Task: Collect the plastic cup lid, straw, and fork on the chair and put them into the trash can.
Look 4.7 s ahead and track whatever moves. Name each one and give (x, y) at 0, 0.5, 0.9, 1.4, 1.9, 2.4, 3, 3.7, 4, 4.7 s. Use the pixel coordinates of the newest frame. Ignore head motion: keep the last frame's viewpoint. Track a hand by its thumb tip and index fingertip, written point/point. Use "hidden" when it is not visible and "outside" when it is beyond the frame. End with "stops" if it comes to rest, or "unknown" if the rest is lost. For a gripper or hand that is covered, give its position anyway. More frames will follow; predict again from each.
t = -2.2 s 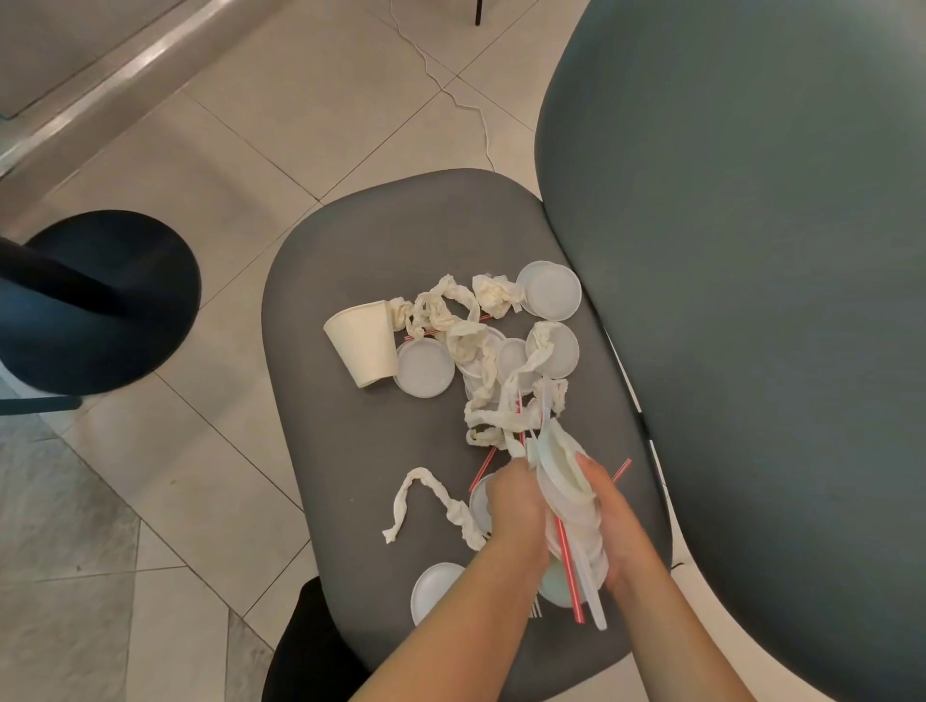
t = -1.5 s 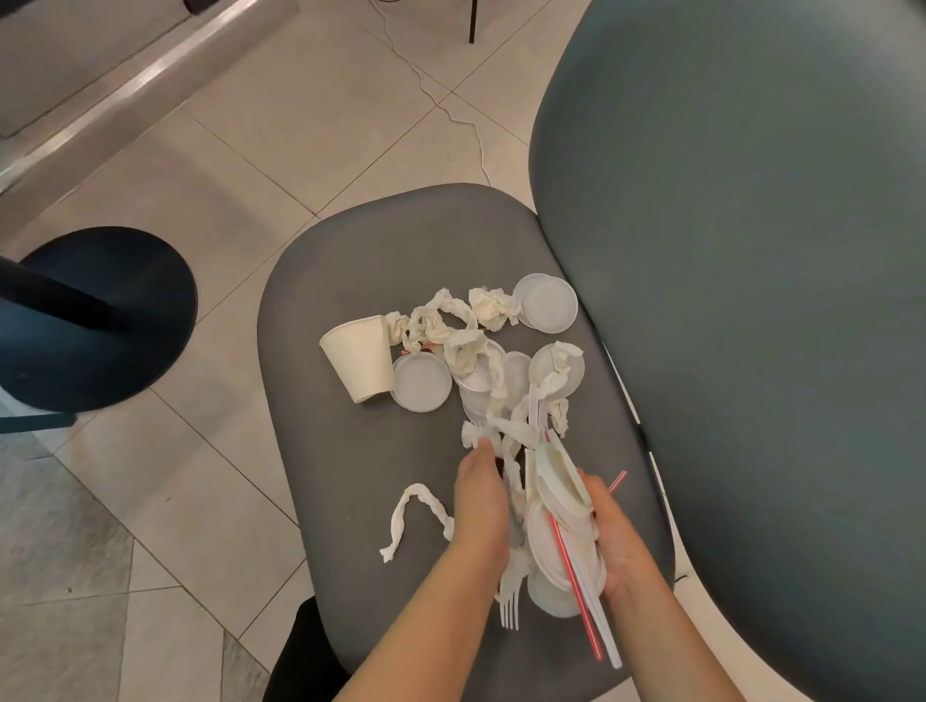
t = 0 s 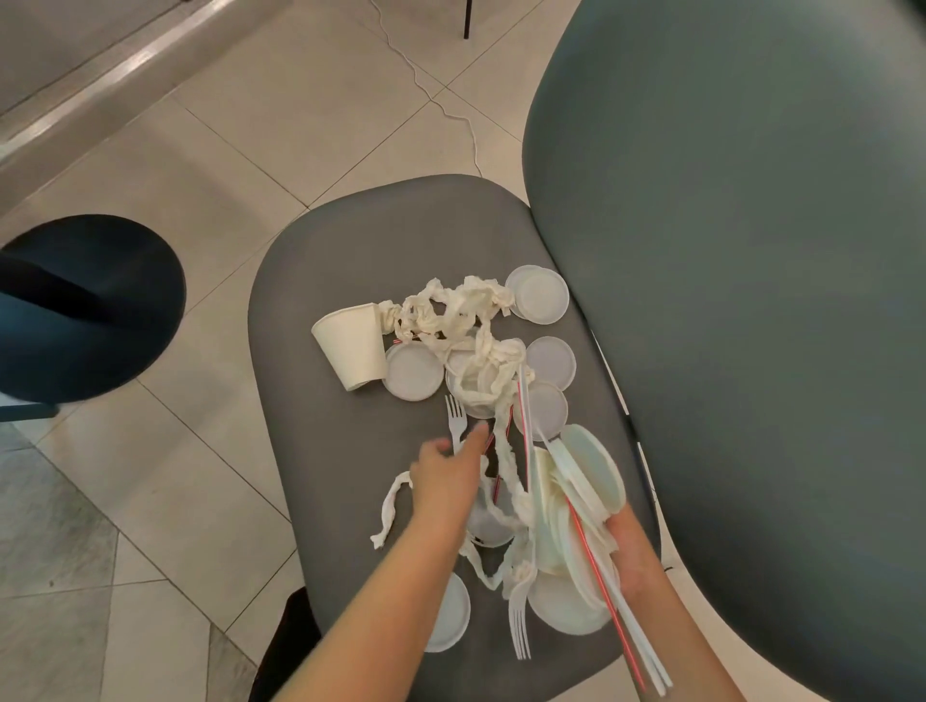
bunch of plastic lids, straws and cutlery: hidden (568, 514) (545, 510) (612, 456) (646, 509) (425, 583) hidden hidden hidden outside
left hand: (485, 423)/(454, 442) (486, 464)/(503, 429) (542, 442)/(550, 443) (606, 339)/(631, 362) (581, 358)/(604, 370) (448, 385)/(501, 389) unknown

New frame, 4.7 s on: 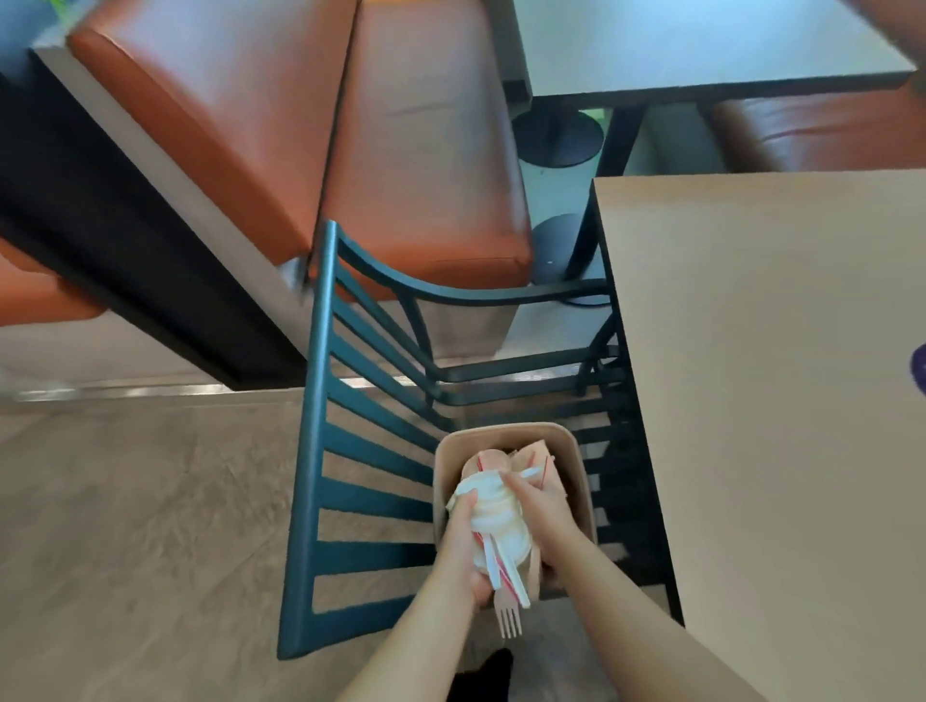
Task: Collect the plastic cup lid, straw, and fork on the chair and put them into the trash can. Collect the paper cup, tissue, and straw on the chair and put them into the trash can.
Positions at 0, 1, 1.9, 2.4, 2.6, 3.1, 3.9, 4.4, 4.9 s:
bunch of plastic lids, straws and cutlery: (495, 524) (505, 502) (521, 505) stops
left hand: (481, 489)/(507, 512) (489, 456)/(491, 486) outside outside outside outside outside outside outside
right hand: (502, 473)/(522, 469) (512, 465)/(536, 438) outside unknown

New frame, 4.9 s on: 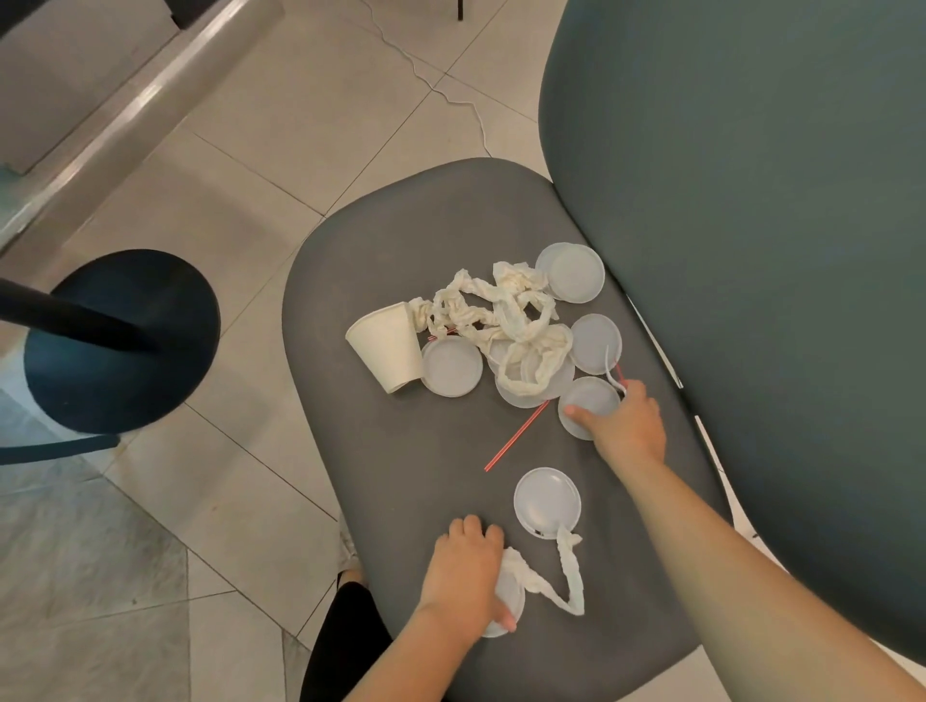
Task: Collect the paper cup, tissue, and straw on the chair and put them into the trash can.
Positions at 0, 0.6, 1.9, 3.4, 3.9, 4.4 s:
paper cup with crumpled tissues: (386, 346) (412, 358) (485, 384) hidden hidden hidden
left hand: (508, 611)/(489, 542) (420, 310)/(396, 316) (511, 343)/(488, 329) unknown
right hand: (567, 408)/(616, 392) (528, 339)/(546, 322) (495, 328)/(494, 331) unknown

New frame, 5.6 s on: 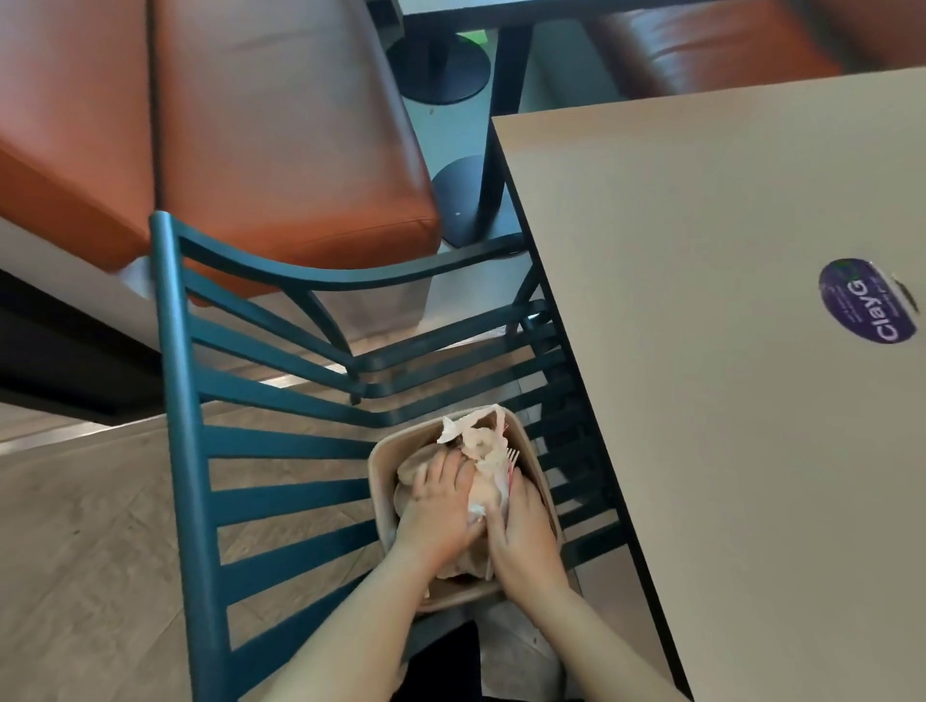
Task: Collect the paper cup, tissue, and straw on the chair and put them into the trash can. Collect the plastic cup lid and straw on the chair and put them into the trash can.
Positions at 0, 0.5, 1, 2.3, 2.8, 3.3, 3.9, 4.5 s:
paper cup with crumpled tissues: (477, 485) (481, 515) (476, 524) (678, 643) hidden hidden hidden hidden
left hand: (487, 502)/(469, 452) (484, 549)/(477, 463) (475, 566)/(439, 454) outside outside outside outside outside
right hand: (490, 492)/(503, 458) (483, 502)/(512, 452) (500, 504)/(522, 452) outside outside outside outside outside

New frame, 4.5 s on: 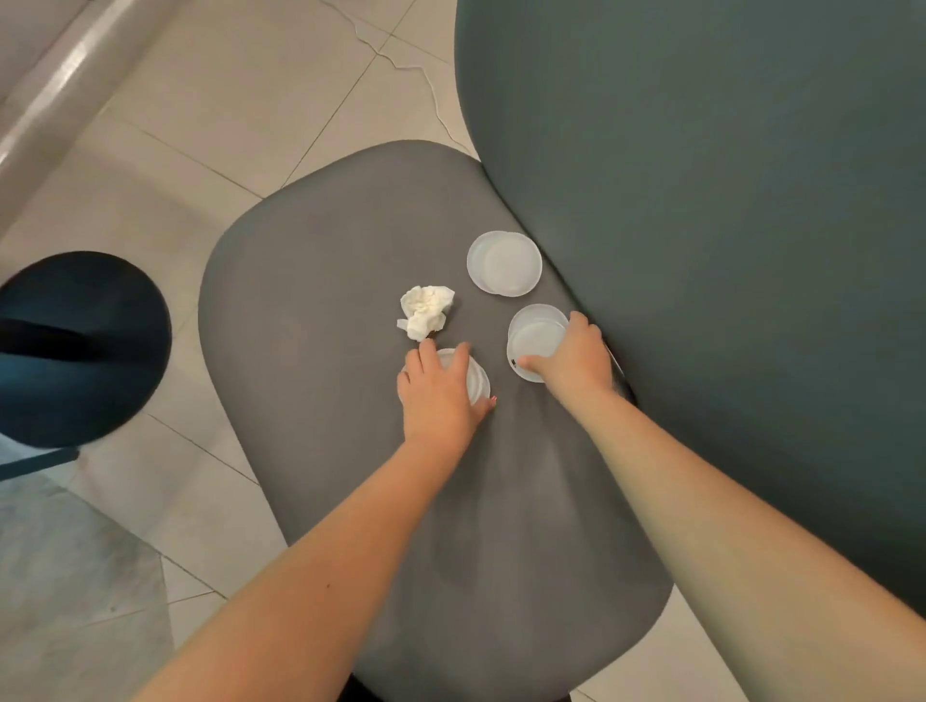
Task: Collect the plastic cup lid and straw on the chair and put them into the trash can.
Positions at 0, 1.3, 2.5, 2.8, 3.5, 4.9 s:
stack of translucent cup lids: (466, 379) (443, 336) (502, 471) (503, 485) (519, 498) hidden
stack of white sip lids: (537, 343) (488, 275) (529, 427) (522, 433) (551, 459) hidden
left hand: (495, 395)/(463, 342) (445, 364)/(438, 305) (504, 500)/(480, 459) (505, 519)/(478, 487) (510, 533)/(494, 489) unknown
right hand: (518, 361)/(569, 321) (469, 284)/(504, 262) (515, 438)/(527, 427) (506, 454)/(519, 434) (535, 473)/(540, 456) unknown

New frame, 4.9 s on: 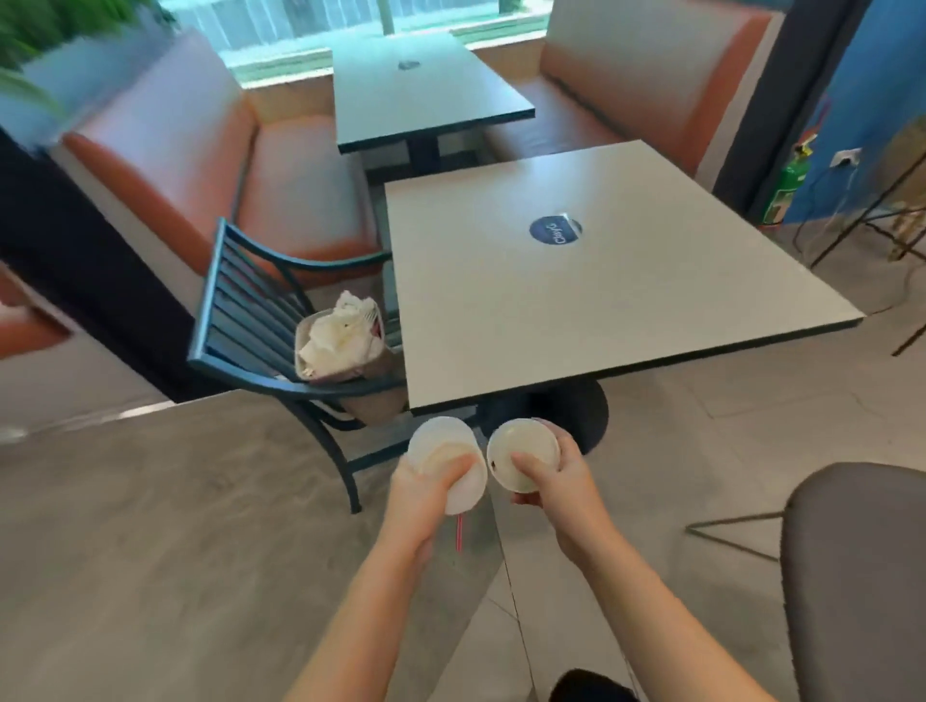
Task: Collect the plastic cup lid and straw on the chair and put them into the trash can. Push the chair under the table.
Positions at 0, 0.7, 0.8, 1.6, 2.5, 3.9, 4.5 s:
stack of translucent cup lids: (446, 463) (316, 342) (310, 334) (336, 357) hidden hidden hidden
stack of white sip lids: (522, 454) (377, 327) (370, 324) (361, 349) (348, 327) hidden hidden
red straw: (459, 531) (326, 386) (314, 373) hidden hidden hidden hidden
left hand: (469, 458)/(451, 441) (325, 334)/(302, 339) (319, 326)/(295, 329) (332, 361)/(348, 356) (340, 328)/(352, 314) outside outside
right hand: (516, 454)/(528, 420) (376, 329)/(381, 308) (368, 326)/(371, 306) (364, 346)/(353, 337) (356, 317)/(351, 305) outside unknown

